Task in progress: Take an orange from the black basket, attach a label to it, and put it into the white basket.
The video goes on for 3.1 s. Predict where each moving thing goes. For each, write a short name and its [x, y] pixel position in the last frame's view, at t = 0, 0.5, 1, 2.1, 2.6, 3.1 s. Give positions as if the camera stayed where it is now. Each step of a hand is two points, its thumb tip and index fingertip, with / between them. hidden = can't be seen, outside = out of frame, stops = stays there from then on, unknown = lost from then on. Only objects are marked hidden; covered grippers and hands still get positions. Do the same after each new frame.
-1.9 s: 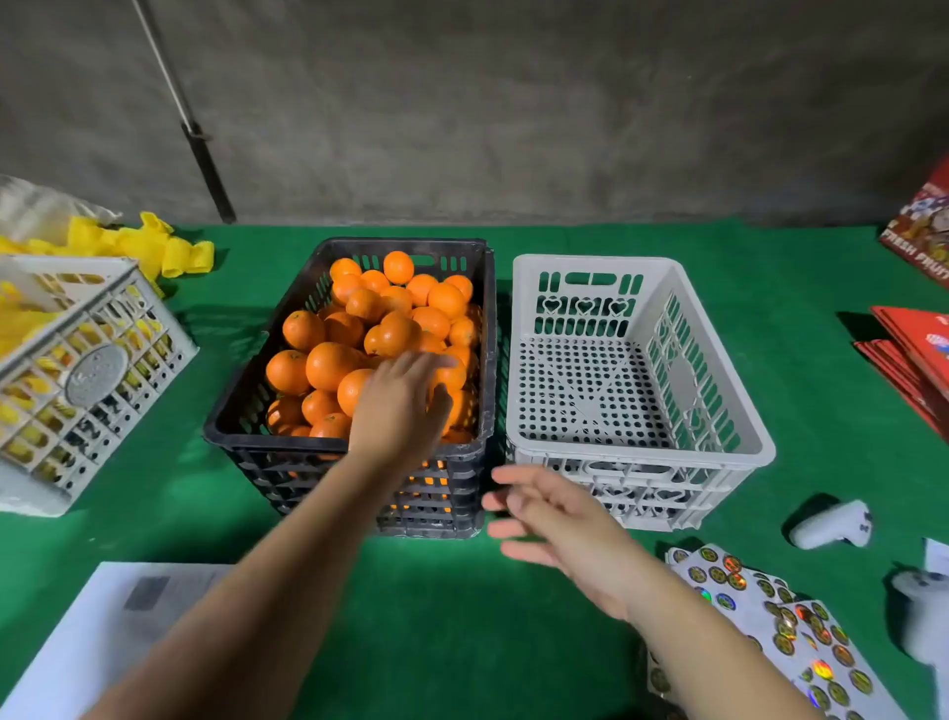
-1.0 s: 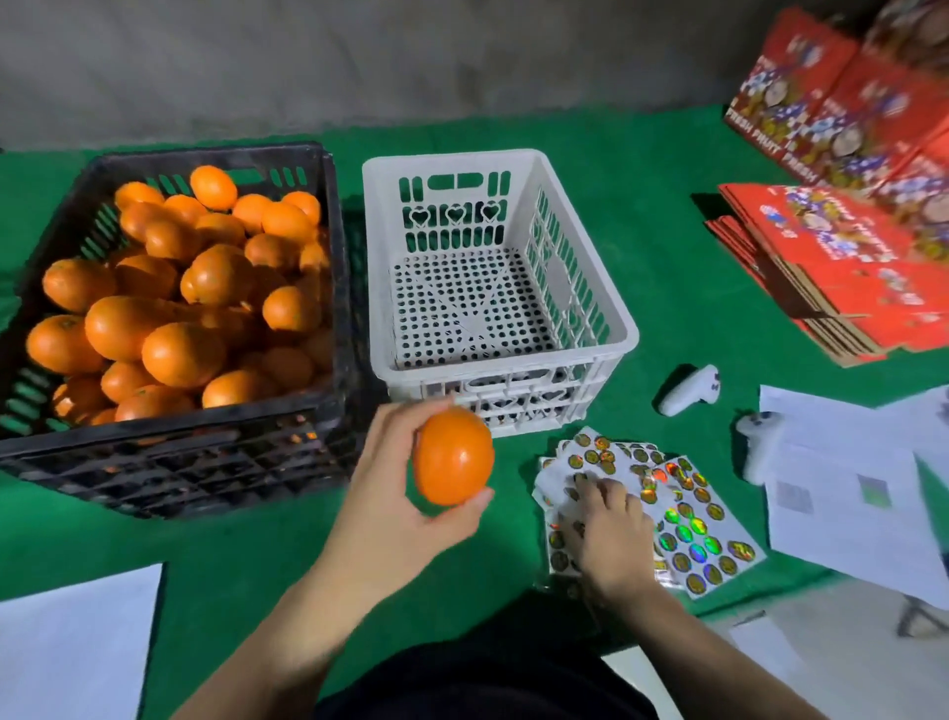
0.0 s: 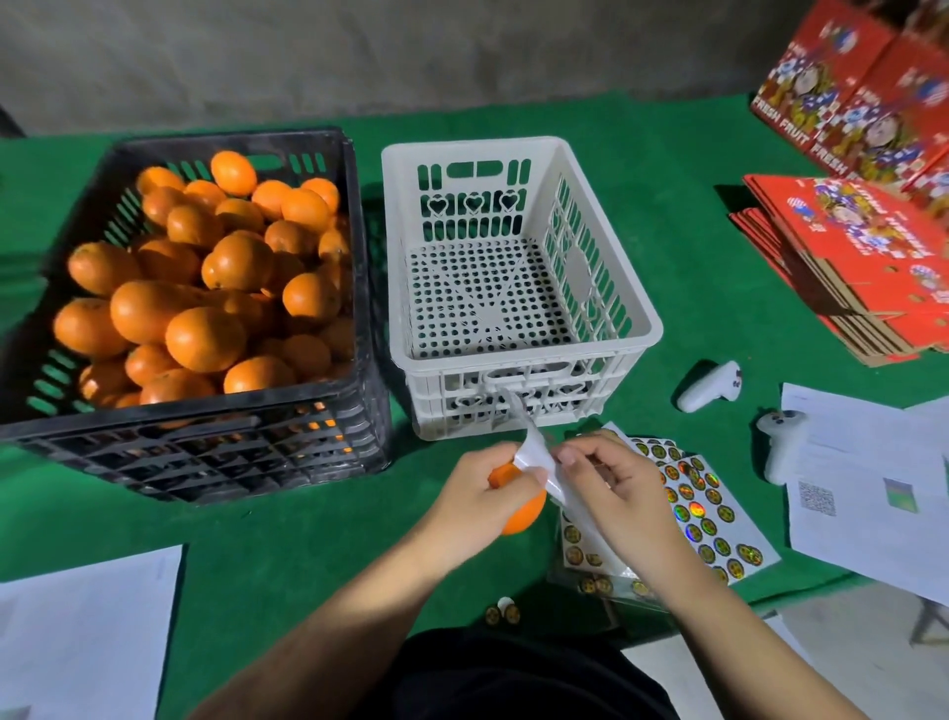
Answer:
orange: [516, 497] [503, 483] [479, 451] [441, 387] stops
orange: [205, 338] [205, 338] [205, 338] [205, 338] [246, 318] [296, 293]
white sheet of round stickers: [552, 472] [560, 475] [544, 451] stops
left hand: [545, 470]/[553, 482] [491, 443]/[500, 446] [459, 426]/[480, 424] [374, 343]/[388, 335] unknown
right hand: [561, 455]/[552, 456] [568, 446]/[570, 445] [493, 460]/[494, 428] [503, 357]/[496, 334] [535, 512]/[535, 463] [463, 494]/[456, 461]

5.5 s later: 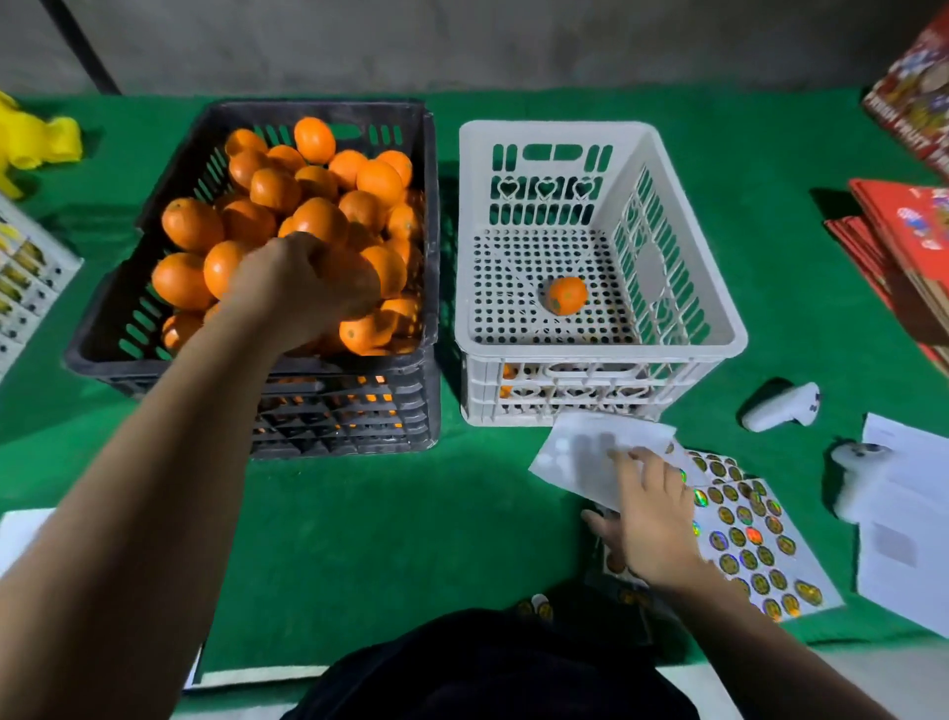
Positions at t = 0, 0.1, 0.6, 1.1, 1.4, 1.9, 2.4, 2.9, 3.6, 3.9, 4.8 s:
orange: [347, 278] [370, 258] [480, 466] [477, 459] [485, 469] [481, 466] [482, 457] [490, 459] [551, 287] [523, 362] [507, 300]
white sheet of round stickers: [599, 456] [600, 460] [592, 445] [571, 521] [534, 515] [520, 518] [526, 500] [499, 509] [470, 463] [460, 456] [484, 424]
round shiny sticker: hidden hidden hidden hidden [560, 447] [556, 434] [574, 414] [562, 358] [548, 287] hidden hidden
left hand: [370, 281]/[338, 261] [393, 244]/[359, 227] [470, 442]/[480, 414] [472, 432]/[505, 438] [506, 457]/[504, 442] [500, 455]/[495, 438] [491, 436]/[487, 426] [505, 442]/[488, 423] [472, 415]/[435, 408] [481, 409]/[489, 396] [383, 249]/[392, 268]
right hand: [591, 517]/[615, 463] [608, 517]/[614, 489] [621, 456]/[607, 467] [606, 458]/[592, 442] [585, 429]/[576, 423] [551, 452]/[548, 429] [576, 417]/[581, 423] [507, 463]/[533, 443] [547, 282]/[570, 258] [516, 334]/[554, 340] [496, 341]/[489, 327]

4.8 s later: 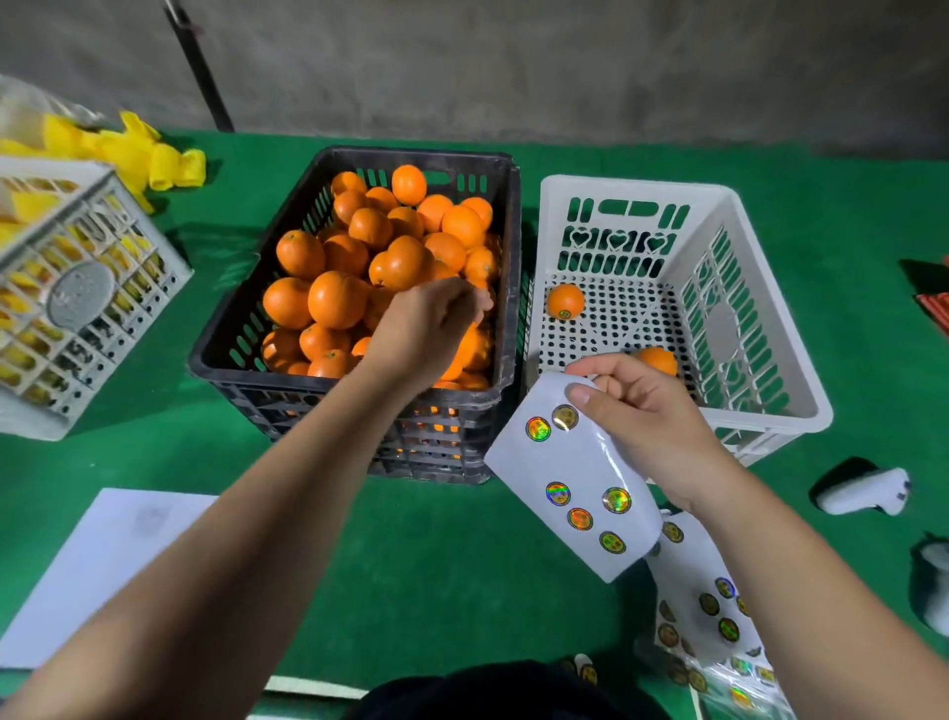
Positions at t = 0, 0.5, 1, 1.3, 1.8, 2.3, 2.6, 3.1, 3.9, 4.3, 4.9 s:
orange: [461, 311] [461, 311] [539, 402] [545, 455] [566, 492] [581, 482] [586, 495] [597, 512] [584, 494] [644, 369] [626, 325]
white sheet of round stickers: [575, 475] [569, 480] [589, 509] [559, 562] [559, 562] [559, 562] [559, 562] [559, 562] [559, 562] [559, 562] [564, 509]
left hand: [476, 294]/[479, 310] [461, 331]/[457, 281] [554, 435]/[511, 380] [562, 493]/[545, 407] [582, 525]/[564, 388] [588, 525]/[544, 368] [603, 531]/[549, 373] [604, 549]/[547, 381] [597, 515]/[547, 384] [523, 524]/[534, 481] [523, 499]/[531, 502]
right hand: [575, 391]/[568, 376] [570, 401]/[565, 377] [558, 435]/[533, 417] [565, 452]/[582, 396] [564, 445]/[552, 430] [545, 446]/[547, 416] [565, 425]/[553, 432] [566, 440]/[545, 437] [583, 551]/[579, 448] [614, 412]/[643, 332] [582, 497]/[584, 441]

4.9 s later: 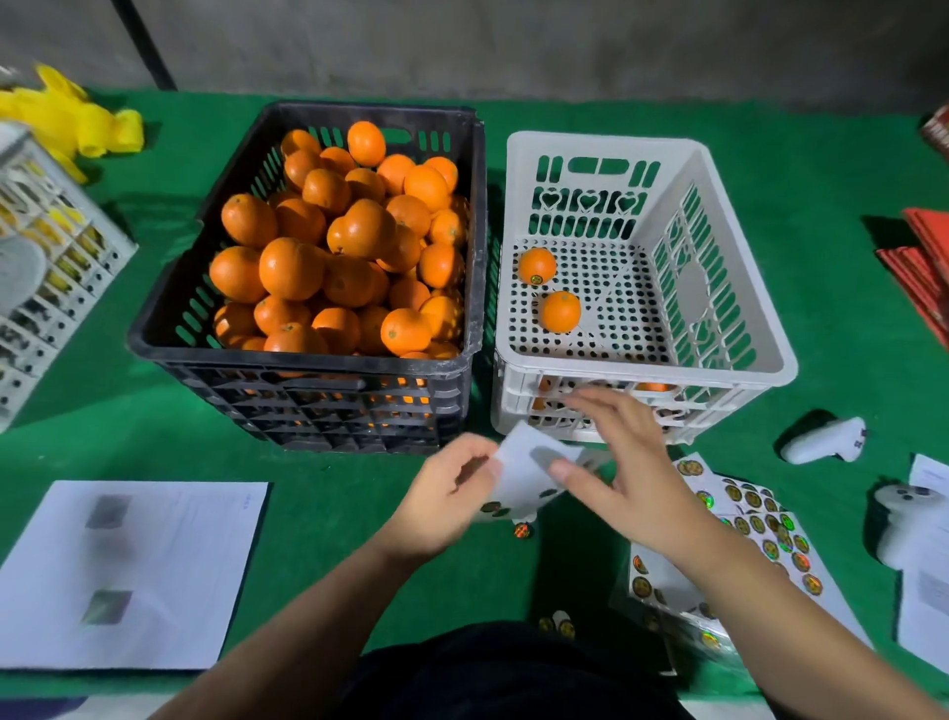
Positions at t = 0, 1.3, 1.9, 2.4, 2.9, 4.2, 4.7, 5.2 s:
orange: [405, 331] [405, 325] [485, 420] [522, 473] [526, 466] [562, 307] [646, 286] [646, 286]
orange: [368, 229] [368, 229] [368, 229] [368, 229] [368, 229] [368, 229] [368, 229] [389, 212]
white sheet of round stickers: [528, 472] [507, 424] [573, 394] hidden [589, 499] [515, 463] [503, 440] [495, 327]
round shiny sticker: hidden [463, 381] [522, 341] [556, 411] [598, 381] [566, 318] hidden hidden
round shiny sticker: hidden [460, 411] [512, 372] [530, 391] [550, 413] [498, 416] [518, 415] [530, 278]
left hand: [496, 466]/[505, 468] [412, 333]/[393, 284] [504, 422]/[509, 382] [550, 505]/[537, 416] [567, 502]/[541, 415] [496, 433]/[482, 394] [501, 425]/[516, 408] [423, 223]/[406, 188]
right hand: [554, 460]/[556, 404] [574, 402]/[565, 379] [605, 390]/[627, 353] [570, 412]/[559, 387] [613, 391]/[607, 371] [566, 348]/[553, 291] [536, 311]/[548, 271] [557, 337]/[539, 313]

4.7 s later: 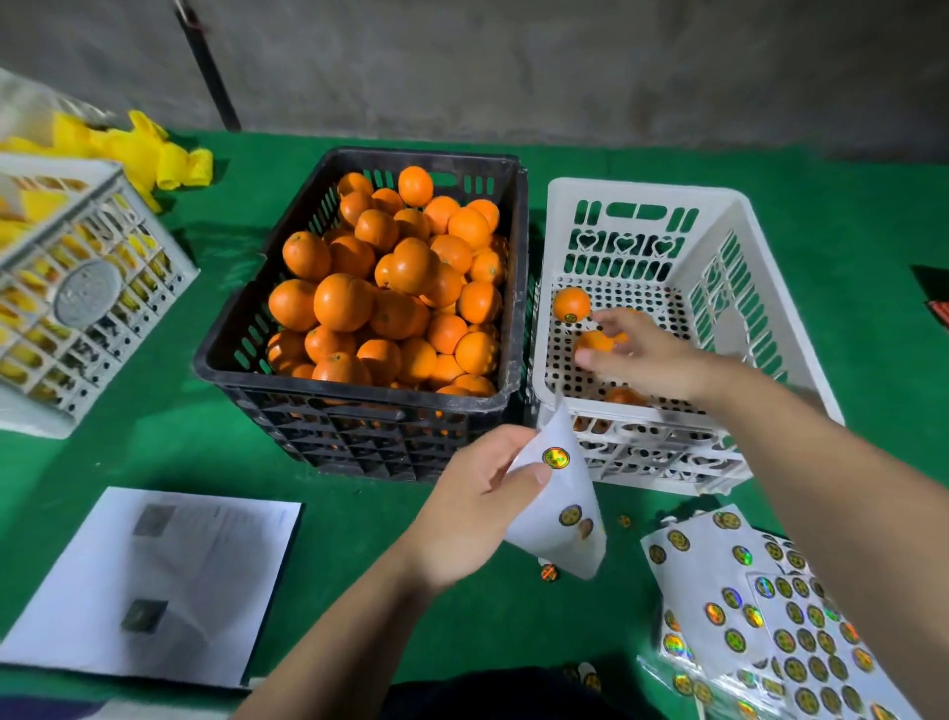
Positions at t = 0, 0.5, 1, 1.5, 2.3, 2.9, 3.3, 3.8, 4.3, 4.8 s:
orange: [411, 266] [436, 253] [459, 242] [533, 405] [551, 454] [551, 447] [554, 443] [665, 337] [639, 384] hidden
orange: [342, 301] [342, 301] [342, 301] [342, 301] [342, 301] [342, 301] [342, 301] [342, 301] [342, 301] [390, 316]
white sheet of round stickers: [560, 497] [553, 390] [574, 409] [591, 439] [616, 507] [588, 490] [573, 469] [584, 383] [573, 439] [566, 395]
round shiny sticker: [555, 457] [572, 325] [586, 342] [566, 373] [581, 407] [596, 439] [574, 455] [694, 339] hidden hidden
left hand: [537, 466]/[552, 450] [469, 267]/[454, 233] [485, 271]/[436, 220] [554, 428]/[547, 377] [561, 498]/[551, 426] [587, 490]/[555, 416] [594, 484]/[542, 402] [542, 381]/[536, 339] [552, 410]/[568, 395] [399, 309]/[379, 271]
right hand: [574, 355]/[586, 315] [597, 383]/[579, 358] [606, 400]/[589, 369] [597, 417]/[617, 346] [642, 384]/[627, 380] [601, 451]/[603, 439] [573, 455]/[578, 404] [685, 344]/[687, 314] [668, 320]/[612, 332] [601, 389]/[599, 356]

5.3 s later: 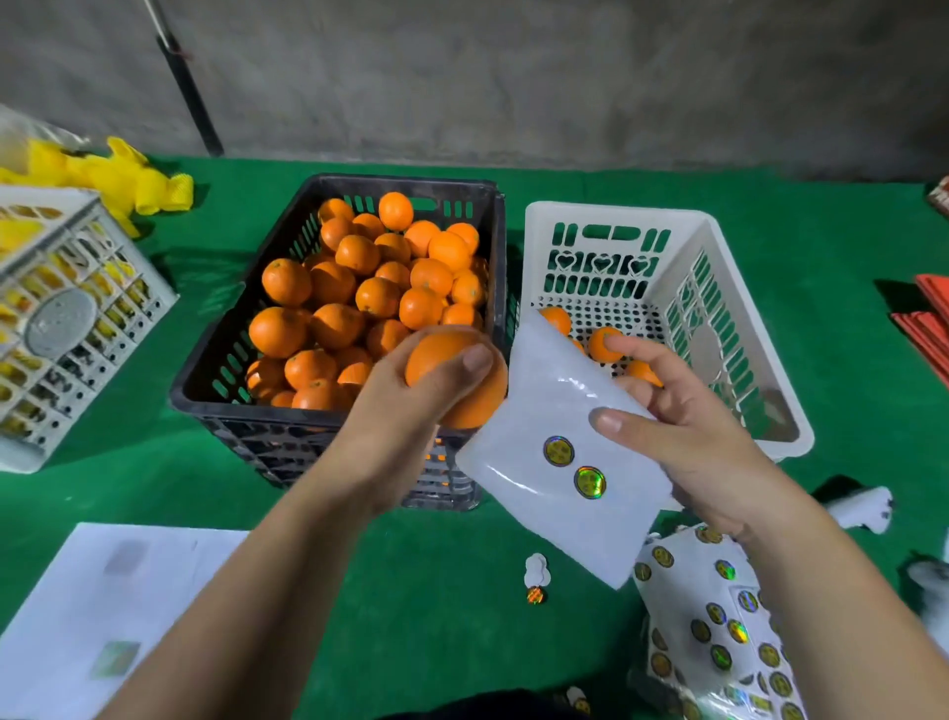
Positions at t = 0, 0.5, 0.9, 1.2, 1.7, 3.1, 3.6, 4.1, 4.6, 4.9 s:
orange: [455, 377] [456, 453] [493, 501] [517, 503] [539, 518] [533, 476] [532, 491] [537, 509] [536, 517] [530, 509]
white sheet of round stickers: [566, 450] [601, 427] [601, 416] [594, 422] [591, 388] [543, 373] [539, 384] [534, 405] [559, 416] [524, 408]
left hand: [492, 361]/[482, 339] [474, 428]/[513, 395] [520, 484]/[546, 418] [561, 503]/[546, 398] [590, 568]/[570, 395] [605, 505]/[535, 372] [596, 495]/[531, 378] [493, 416]/[536, 393] [492, 420]/[532, 404] [484, 412]/[511, 403]
right hand: [593, 427]/[601, 348] [636, 393]/[641, 321] [611, 388]/[623, 313] [600, 431]/[592, 413] [627, 447]/[590, 409] [597, 428]/[583, 417] [580, 449]/[582, 416] [550, 462]/[555, 390] [554, 493]/[623, 368] [513, 553]/[568, 445]

